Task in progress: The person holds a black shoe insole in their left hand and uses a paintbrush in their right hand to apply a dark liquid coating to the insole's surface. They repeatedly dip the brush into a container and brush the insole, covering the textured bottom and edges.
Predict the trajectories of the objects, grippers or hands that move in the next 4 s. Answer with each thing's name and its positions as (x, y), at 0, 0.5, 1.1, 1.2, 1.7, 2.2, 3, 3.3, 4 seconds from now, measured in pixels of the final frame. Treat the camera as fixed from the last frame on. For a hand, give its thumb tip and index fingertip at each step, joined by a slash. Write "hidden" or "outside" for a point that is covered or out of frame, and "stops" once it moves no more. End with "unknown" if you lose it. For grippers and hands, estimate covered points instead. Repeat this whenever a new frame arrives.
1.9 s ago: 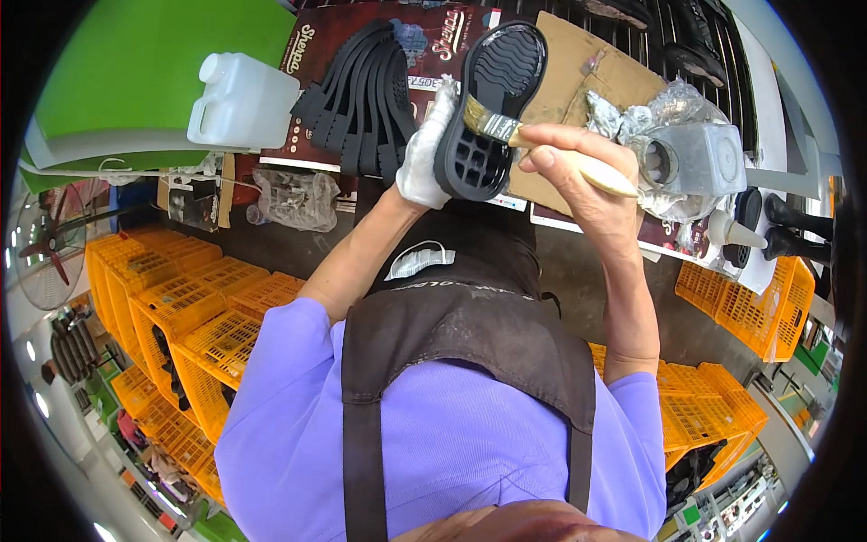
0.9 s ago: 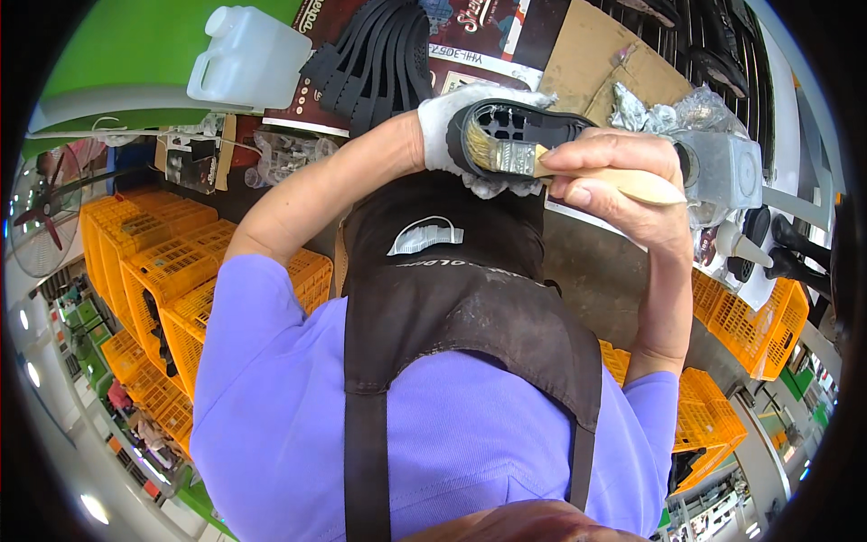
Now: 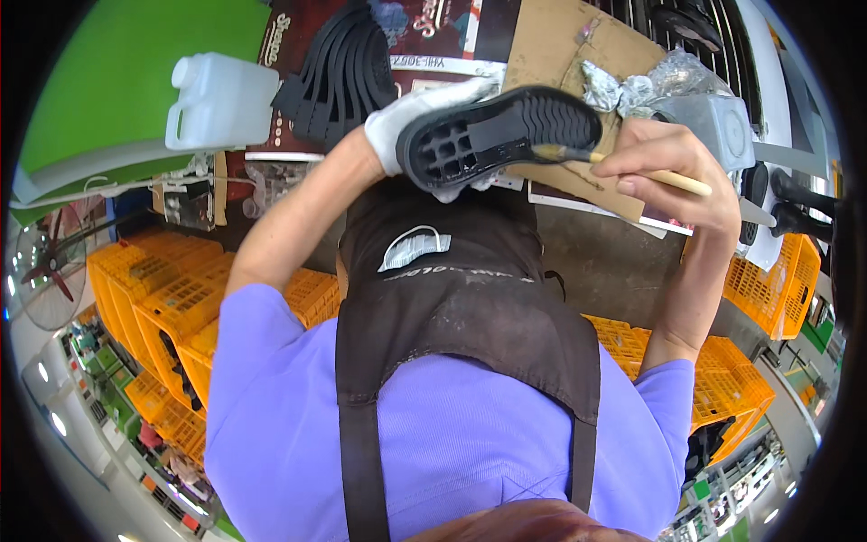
wooden-handled paintbrush: (616, 165) (602, 153) (621, 119) (621, 119) (605, 111) (601, 115) (616, 76) (578, 107) (565, 135)
black rubber shoe sole: (499, 135) (521, 136) (525, 137) (528, 137) (515, 115) (505, 124) (515, 121) (500, 114) (498, 105)
left hand: (479, 81)/(511, 131) (474, 79)/(532, 126) (487, 101)/(527, 126) (506, 123)/(527, 127) (478, 103)/(523, 115) (457, 84)/(523, 119) (495, 135)/(509, 113) (462, 99)/(516, 115) (453, 96)/(501, 107)
right hand: (624, 185)/(605, 172) (597, 187)/(585, 166) (610, 121)/(613, 106) (606, 110)/(611, 101) (586, 132)/(586, 109) (590, 135)/(588, 111) (606, 67)/(598, 69) (562, 115)/(562, 94) (558, 142)/(551, 125)

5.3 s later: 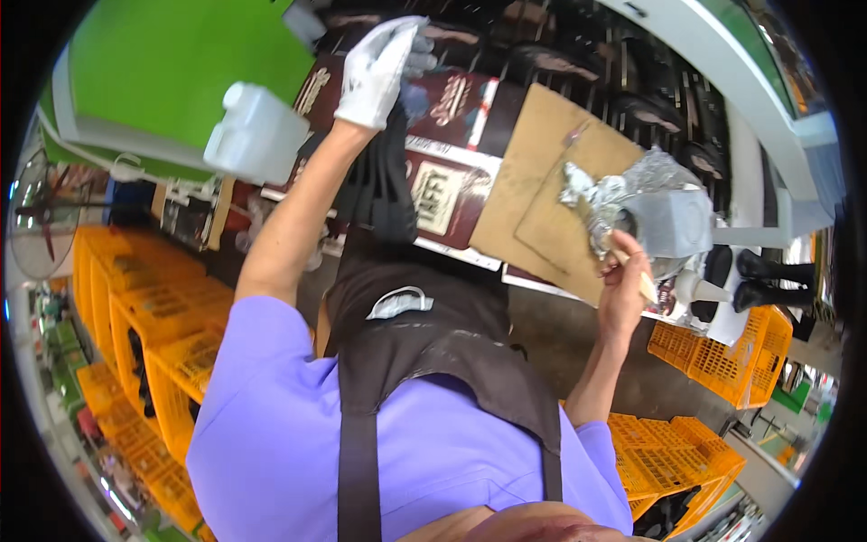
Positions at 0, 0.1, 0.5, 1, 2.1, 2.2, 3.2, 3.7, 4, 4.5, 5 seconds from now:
wooden-handled paintbrush: (620, 255) (616, 253) (609, 255) (625, 262) (648, 261) (653, 256) (639, 275) (576, 247) (565, 236) (620, 238) (558, 240)
black rubber shoe sole: (398, 176) (398, 176) (398, 176) (408, 158) (513, 161) (505, 178) (520, 175) (529, 194) (522, 192) (526, 190) (528, 199)
left hand: (409, 32)/(421, 26) (374, 82)/(379, 74) (421, 209)/(390, 185) (412, 187)/(395, 184) (485, 180)/(521, 163) (516, 215)/(523, 159) (552, 218)/(564, 169) (560, 236)/(558, 169) (556, 241)/(550, 169) (565, 232)/(578, 186) (553, 235)/(556, 185)
right hand: (642, 254)/(616, 235) (637, 252)/(614, 238) (622, 256)/(606, 252) (626, 262)/(621, 254) (648, 247)/(643, 252) (648, 245)/(645, 247) (651, 289)/(645, 263) (552, 261)/(571, 239) (552, 249)/(564, 232) (615, 238)/(622, 229) (538, 243)/(558, 225)

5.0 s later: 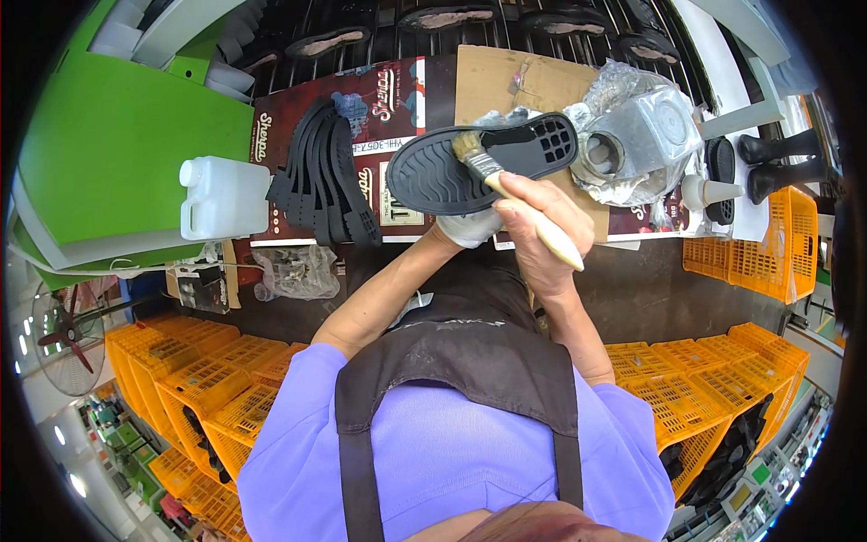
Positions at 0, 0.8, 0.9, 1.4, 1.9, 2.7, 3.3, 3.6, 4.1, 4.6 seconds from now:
wooden-handled paintbrush: (512, 195) (502, 195) (505, 191) (534, 150) (520, 167) (490, 205) (488, 221) (490, 222) (486, 223) (499, 227)
black rubber shoe sole: (481, 163) (485, 189) (490, 196) (487, 205) (467, 194) (446, 162) (454, 177) (467, 196) (477, 222) (475, 241)
left hand: (522, 189)/(510, 137) (522, 245)/(533, 219) (515, 261)/(532, 227) (481, 242)/(501, 216) (428, 192)/(480, 195) (411, 153)/(452, 146) (425, 150)/(460, 144) (456, 178)/(486, 175) (464, 208)/(488, 211) (467, 209)/(479, 229)
right hand: (492, 206)/(507, 179) (487, 207)/(490, 180) (494, 204)/(496, 178) (526, 154)/(522, 139) (506, 174)/(505, 156) (476, 216)/(474, 198) (490, 228)/(480, 211) (494, 234)/(482, 214) (501, 244)/(482, 225) (519, 245)/(496, 236)

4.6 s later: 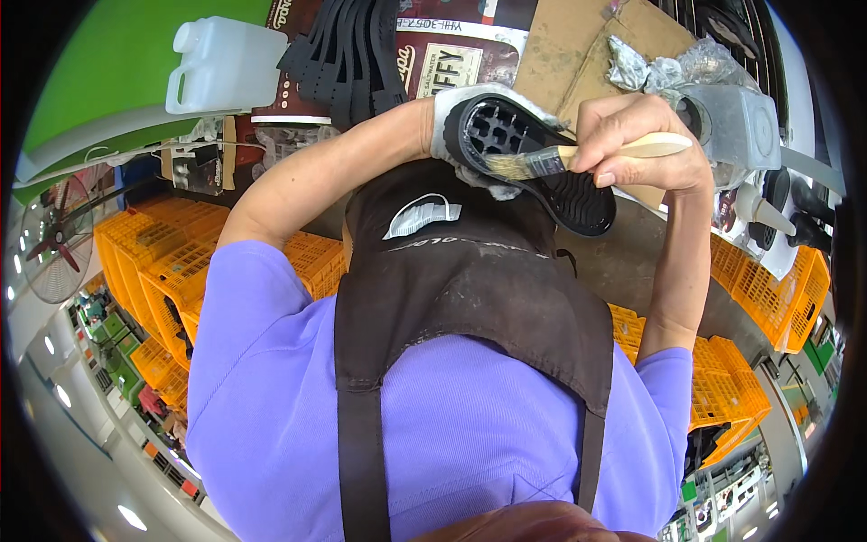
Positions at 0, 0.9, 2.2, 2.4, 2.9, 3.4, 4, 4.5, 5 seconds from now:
wooden-handled paintbrush: (585, 156) (649, 144) (595, 98) (643, 72) (600, 86) (581, 109) (564, 157) (630, 37) (540, 170)
black rubber shoe sole: (531, 160) (498, 69) (539, 123) (515, 70) (520, 80) (515, 84) (503, 60) (524, 77) (499, 59)
left hand: (532, 120)/(539, 148) (595, 120)/(577, 17) (545, 182)/(573, 136) (468, 48)/(536, 65) (459, 52)/(536, 84) (457, 45)/(526, 72) (462, 51)/(512, 58) (498, 84)/(524, 86) (441, 37)/(514, 52)
right hand: (603, 187)/(578, 165) (646, 160)/(645, 127) (600, 97)/(577, 92) (639, 81)/(636, 56) (592, 97)/(585, 81) (583, 132)/(572, 114) (548, 163)/(548, 151) (616, 10)/(599, 28) (536, 184)/(524, 166)

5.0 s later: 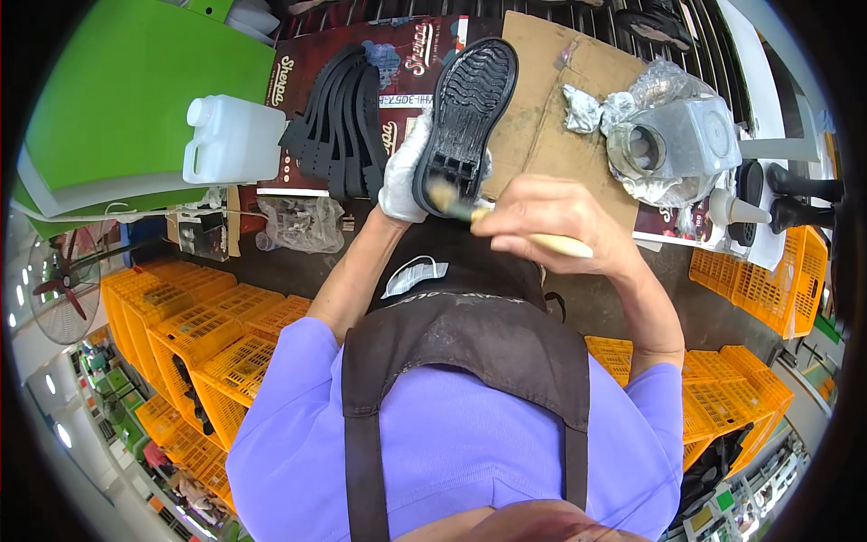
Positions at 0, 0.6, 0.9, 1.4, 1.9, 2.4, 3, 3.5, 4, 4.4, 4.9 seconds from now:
wooden-handled paintbrush: (501, 222) (516, 198) (580, 190) (652, 117) (584, 97) (593, 102) (609, 90) (590, 127) (577, 155) (575, 159) (670, 179)
black rubber shoe sole: (463, 129) (462, 126) (448, 108) (457, 113) (469, 112) (486, 129) (456, 147) outside hidden hidden hidden
crumpled white rag: (583, 110) (583, 110) (583, 110) (583, 110) (568, 105) (533, 109) (577, 92) stops
left hand: (413, 116)/(476, 120) (414, 120)/(469, 123) (425, 130)/(446, 108) (410, 109)/(474, 111) (414, 116)/(482, 118) (433, 129)/(498, 139) (409, 142)/(468, 147) unknown
right hand: (500, 235)/(486, 222) (516, 203)/(506, 189) (588, 200)/(570, 183) (639, 116)/(629, 89) (570, 113)/(567, 99) (542, 115)/(555, 104) (586, 93)/(594, 78) (561, 138)/(567, 125) (551, 167)/(552, 151) (558, 163)/(555, 139) (667, 175)/(663, 169)

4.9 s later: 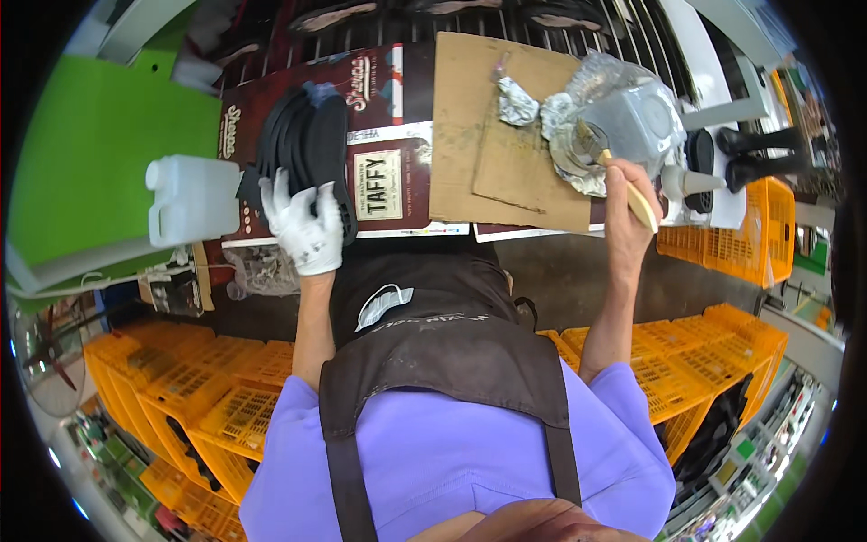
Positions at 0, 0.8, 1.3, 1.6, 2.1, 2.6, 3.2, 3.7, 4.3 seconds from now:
wooden-handled paintbrush: (616, 173) (618, 167) (631, 172) (619, 184) (630, 186) (538, 195) (484, 193) (554, 162) (475, 197)
black rubber shoe sole: (329, 163) (426, 153) (462, 149) (461, 137) (421, 136) (446, 161) (441, 165) stops
left hand: (324, 188)/(314, 190) (367, 159)/(418, 137) (388, 146)/(459, 151) (436, 165)/(464, 131) (478, 166)/(464, 120) (507, 175)/(462, 95) (470, 156)/(455, 111) (500, 177)/(458, 107) (476, 163)/(474, 125)
right hand: (613, 170)/(608, 164) (607, 154)/(608, 162) (620, 163)/(618, 168) (611, 192)/(606, 182) (642, 182)/(630, 173) (524, 231)/(537, 180) (476, 216)/(484, 184) (541, 170)/(555, 149) (462, 216)/(473, 184)

